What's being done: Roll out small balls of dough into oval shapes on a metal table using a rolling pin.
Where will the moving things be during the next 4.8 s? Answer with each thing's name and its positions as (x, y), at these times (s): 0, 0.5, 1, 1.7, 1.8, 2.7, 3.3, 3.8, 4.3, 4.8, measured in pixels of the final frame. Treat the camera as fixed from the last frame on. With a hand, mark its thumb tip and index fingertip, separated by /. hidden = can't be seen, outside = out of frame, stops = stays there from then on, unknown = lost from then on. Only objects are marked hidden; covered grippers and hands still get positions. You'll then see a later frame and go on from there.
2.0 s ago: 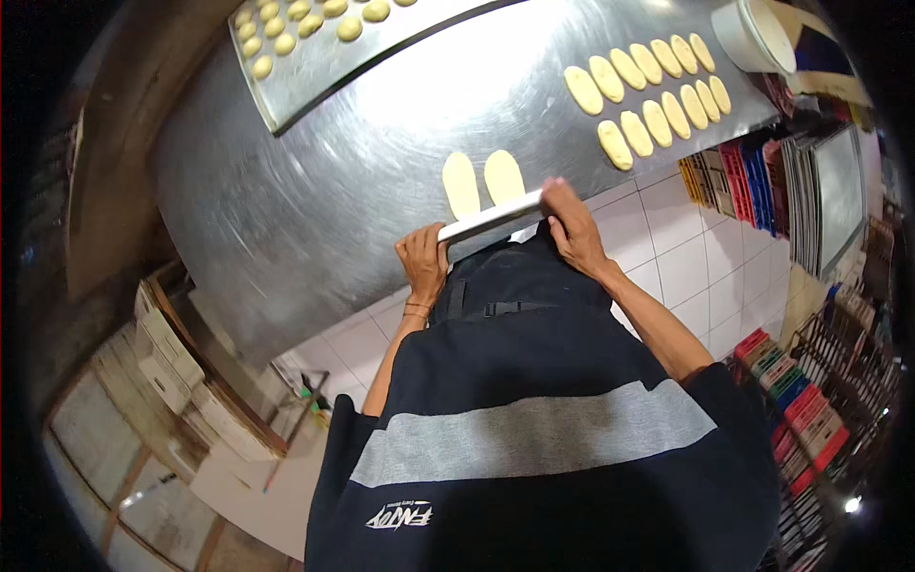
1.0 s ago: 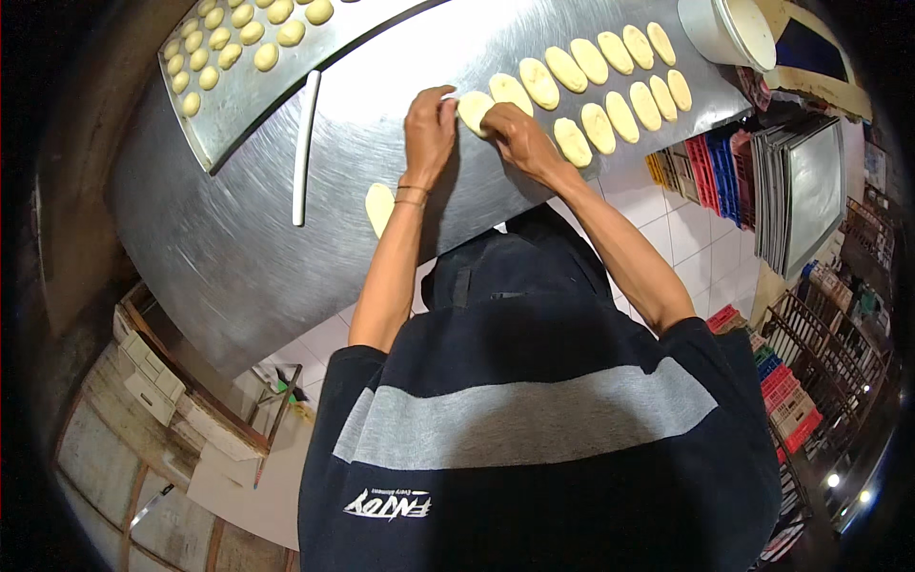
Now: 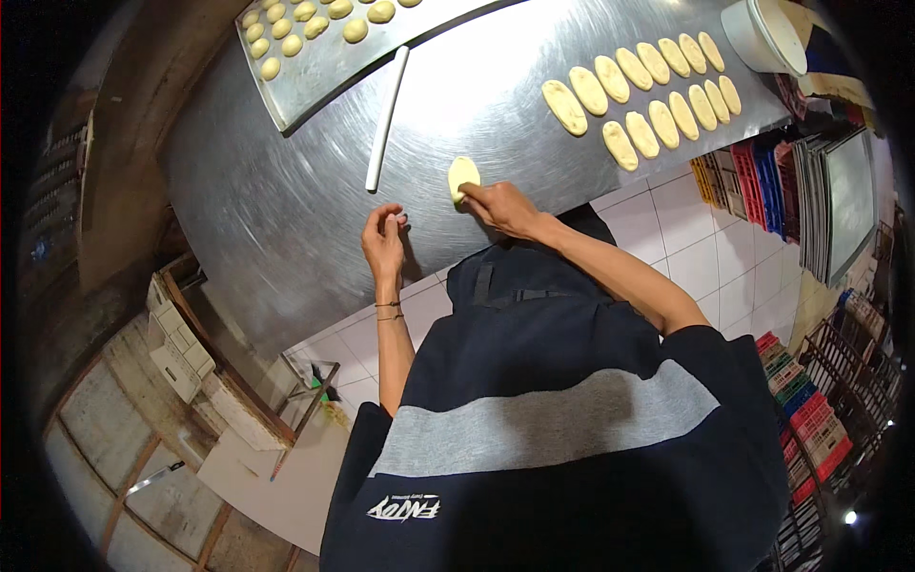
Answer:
white rolling pin: (386, 119) (386, 119) (386, 119) (394, 117) (389, 133) (396, 144) (426, 154) (472, 200) (470, 151) (459, 184)
pale yellow dough piece: (463, 177) (603, 154) stops
pale yellow dough piece: (380, 11) (380, 11) (380, 11) (380, 11) (380, 11) (380, 11) (507, 166) (499, 181) stops
pale yellow dough piece: (355, 30) (355, 30) (355, 30) (355, 30) (355, 30) (355, 30) (464, 188) (455, 189) stops
left hand: (393, 210)/(399, 202) (498, 147)/(504, 142) (585, 153)/(587, 150) (395, 162)/(380, 149) (398, 173)/(387, 164) (416, 172)/(414, 165) (460, 189)/(452, 183) (448, 225)/(439, 201) (422, 114)/(386, 90) (433, 231)/(425, 217)
right hand: (471, 207)/(460, 195) (610, 183)/(602, 160) (614, 205)/(600, 186) (467, 76)/(451, 66) (411, 45)/(397, 32) (491, 176)/(478, 139) (502, 179)/(495, 150) (524, 189)/(503, 160) (505, 99)/(512, 65) (546, 203)/(547, 174)

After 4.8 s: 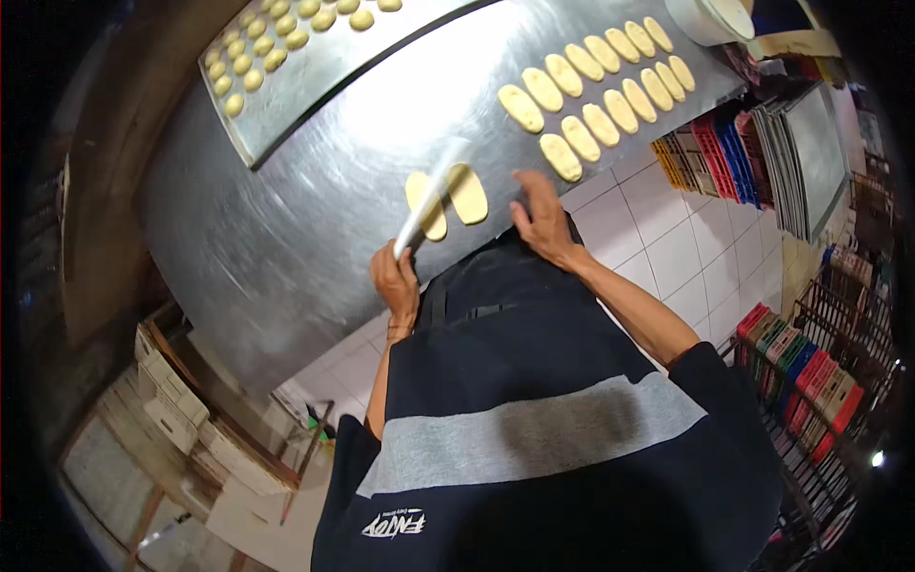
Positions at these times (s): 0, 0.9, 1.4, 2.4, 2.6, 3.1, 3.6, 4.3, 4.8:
white rolling pin: (427, 200) (357, 158) (357, 158) (357, 158) (357, 158) (357, 158) (357, 161) (363, 157) (448, 186)
pale yellow dough piece: (466, 193) (488, 123) stops
pale yellow dough piece: (425, 204) (425, 204) (425, 204) (535, 163) (530, 167) (538, 168) stops
pale yellow dough piece: (389, 3) (389, 3) (389, 3) (389, 3) (389, 3) (389, 3) (389, 3) (444, 109) (480, 188)
pale yellow dough piece: (362, 20) (362, 20) (362, 20) (362, 20) (362, 20) (362, 20) (362, 20) (431, 189) (423, 209)
left hand: (407, 250)/(397, 237) (466, 111)/(464, 104) (478, 105)/(474, 101) (442, 173)/(448, 164) (508, 155)/(511, 147) (502, 167)/(505, 157) (372, 171)/(346, 165) (374, 166)/(354, 154) (449, 203)/(451, 191)
right hand: (515, 206)/(512, 176) (516, 150)/(494, 135) (521, 178)/(502, 161) (544, 190)/(536, 175) (557, 194)/(543, 180) (579, 219)/(566, 213) (423, 13)/(409, 6) (459, 193)/(430, 176) (488, 194)/(478, 181)

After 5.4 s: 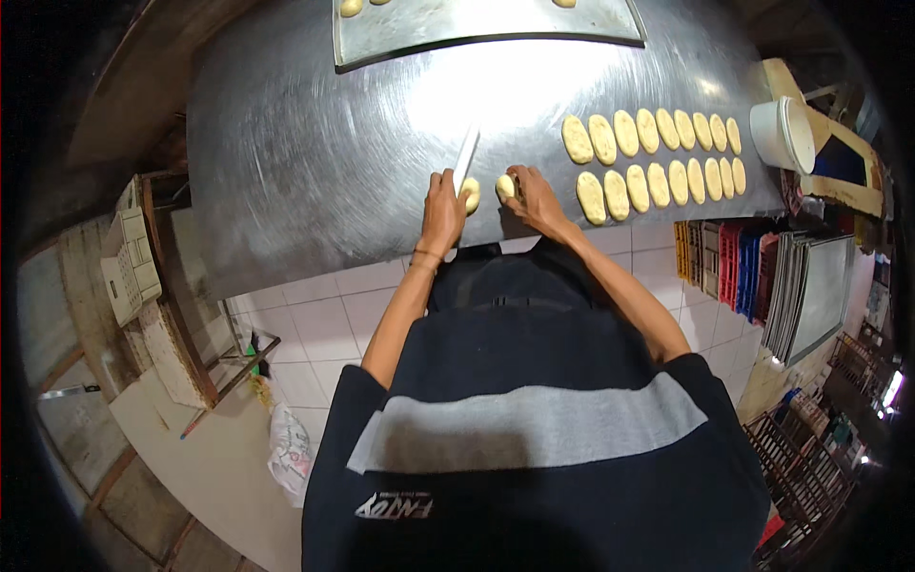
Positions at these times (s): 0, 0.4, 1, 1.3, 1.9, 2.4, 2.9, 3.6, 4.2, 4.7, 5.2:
white rolling pin: (457, 183) (482, 189) (480, 178) (475, 187) (431, 123) (431, 123) (431, 123) (431, 123) (431, 123) (440, 126) (428, 131)
pale yellow dough piece: (506, 189) (509, 189) (509, 189) (509, 189) (535, 157) (542, 138) stops
pale yellow dough piece: (470, 194) (470, 176) (470, 176) (470, 176) (470, 176) (470, 176) (470, 176) (562, 204) stops
left hand: (465, 192)/(456, 176) (445, 207)/(446, 179) (447, 176)/(419, 147) (432, 225)/(433, 208) (439, 162)/(429, 136) (539, 127)/(535, 120) (485, 134)/(488, 117) (476, 166)/(479, 148) (554, 194)/(557, 189) (431, 141)/(406, 129) (431, 154)/(406, 142)
right hand: (506, 190)/(510, 160) (531, 191)/(522, 170) (522, 182)/(528, 147) (552, 208)/(552, 185) (551, 174)/(553, 156) (557, 161)/(546, 145) (524, 226)/(511, 198) (558, 220)/(559, 207) (576, 234)/(569, 221) (609, 162)/(596, 153) outside

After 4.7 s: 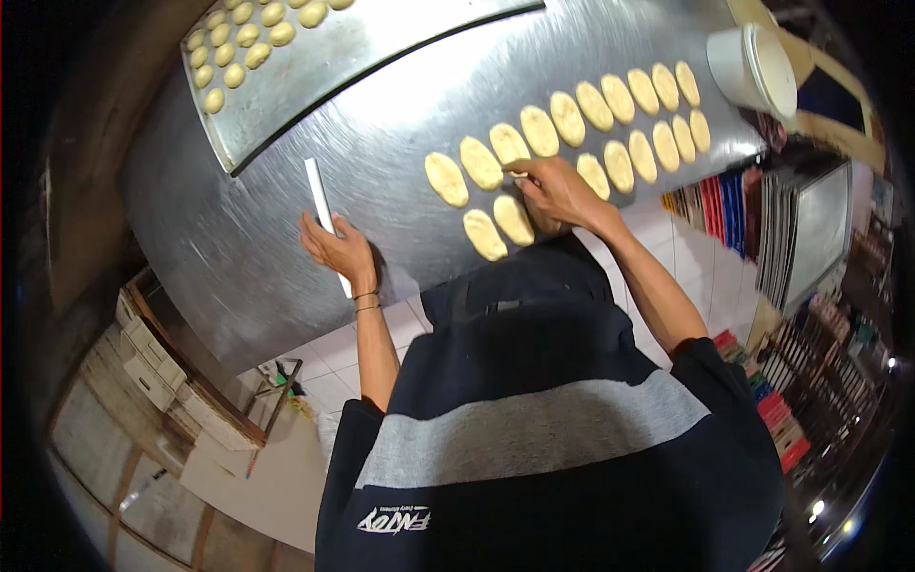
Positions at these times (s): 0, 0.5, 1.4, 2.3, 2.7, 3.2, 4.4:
white rolling pin: (327, 229) (326, 223) (335, 236) (339, 264) (324, 248) (360, 254) (349, 218)
pale yellow dough piece: hidden hidden (439, 248) (383, 249) (434, 250) (432, 255) (381, 227)
pale yellow dough piece: hidden outside (405, 230) (365, 247) (354, 232) (382, 241) (339, 250)
left hand: (339, 215)/(313, 209) (348, 217)/(321, 213) (357, 219)/(352, 211) (356, 247)/(353, 230) (346, 231)/(338, 219) (379, 253)/(374, 240) (310, 197)/(276, 181)
right hand: (521, 183)/(507, 172) outside (439, 254)/(435, 231) (382, 261)/(383, 253) (432, 261)/(433, 254) (432, 264)/(425, 247) (372, 163)/(367, 129)

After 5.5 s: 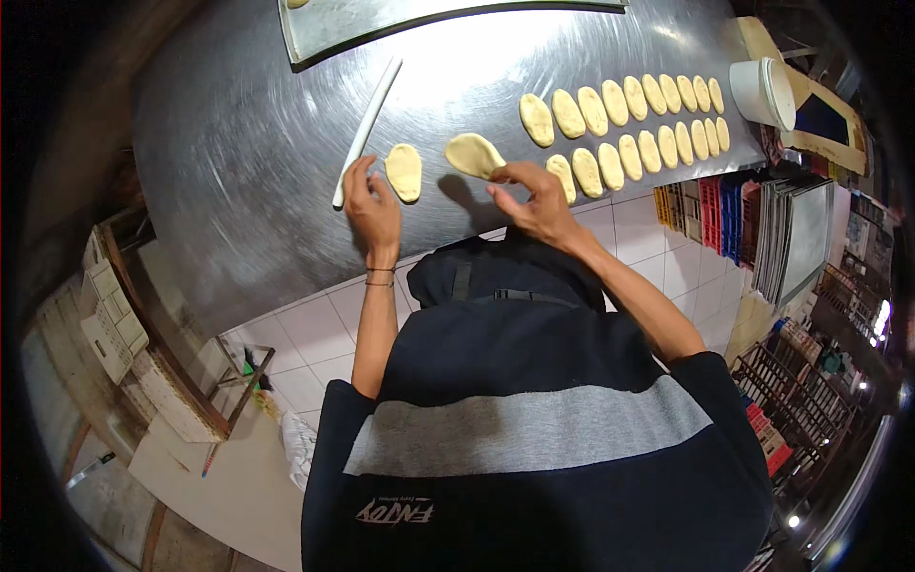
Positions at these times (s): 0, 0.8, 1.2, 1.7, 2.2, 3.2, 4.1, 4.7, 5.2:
white rolling pin: (365, 132) (365, 132) (365, 132) (365, 132) (365, 132) (365, 129) (370, 132) (411, 167) (386, 173)
pale yellow dough piece: (475, 154) (508, 134) stops
pale yellow dough piece: (403, 172) (403, 172) (403, 172) (491, 203) (533, 187) stops
pale yellow dough piece: hidden hidden hidden hidden hidden outside (460, 98) (457, 147) (456, 175)
pale yellow dough piece: hidden hidden hidden hidden hidden outside (440, 89) (420, 158) (410, 195)
left hand: (372, 173)/(369, 156) (498, 110)/(493, 106) (368, 162)/(371, 151) (363, 192)/(366, 180) (527, 173)/(528, 168) (378, 138)/(352, 124) (378, 143)/(359, 123) (415, 178)/(413, 164) (410, 187)/(401, 179)
right hand: (494, 184)/(491, 171) (522, 187)/(513, 167) (426, 208)/(411, 191) (504, 221)/(497, 207) (545, 213)/(537, 200) (533, 75)/(514, 66) (459, 121)/(456, 101) (464, 188)/(453, 162) (456, 183)/(457, 167)

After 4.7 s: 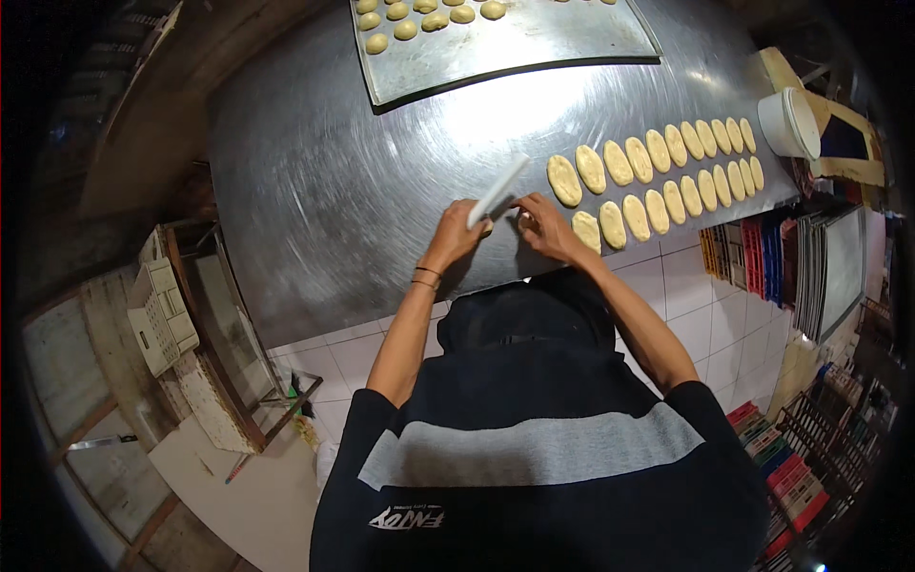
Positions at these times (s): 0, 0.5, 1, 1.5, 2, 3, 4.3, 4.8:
white rolling pin: (480, 209) (458, 214) (455, 236) (476, 203) (487, 255) (430, 184) stops
pale yellow dough piece: (523, 191) (520, 218) (500, 230) (500, 230) (500, 230) (535, 175) (534, 187) (534, 187)
pale yellow dough piece: (491, 199) (479, 234) (463, 232) (463, 232) (463, 232) (463, 232) (566, 234) (560, 242)
left hand: (483, 220)/(481, 207) (478, 228)/(470, 220) (451, 243)/(458, 222) (449, 171)/(424, 140) (444, 283)/(442, 264) (529, 170)/(525, 165) (442, 209)/(447, 197) (556, 227)/(556, 226)
right hand: (527, 231)/(518, 207) (520, 225)/(521, 211) (508, 223)/(486, 198) (508, 169)/(514, 136) (551, 266)/(537, 239) (548, 206)/(537, 194) (570, 258)/(566, 242) (575, 283)/(564, 264)

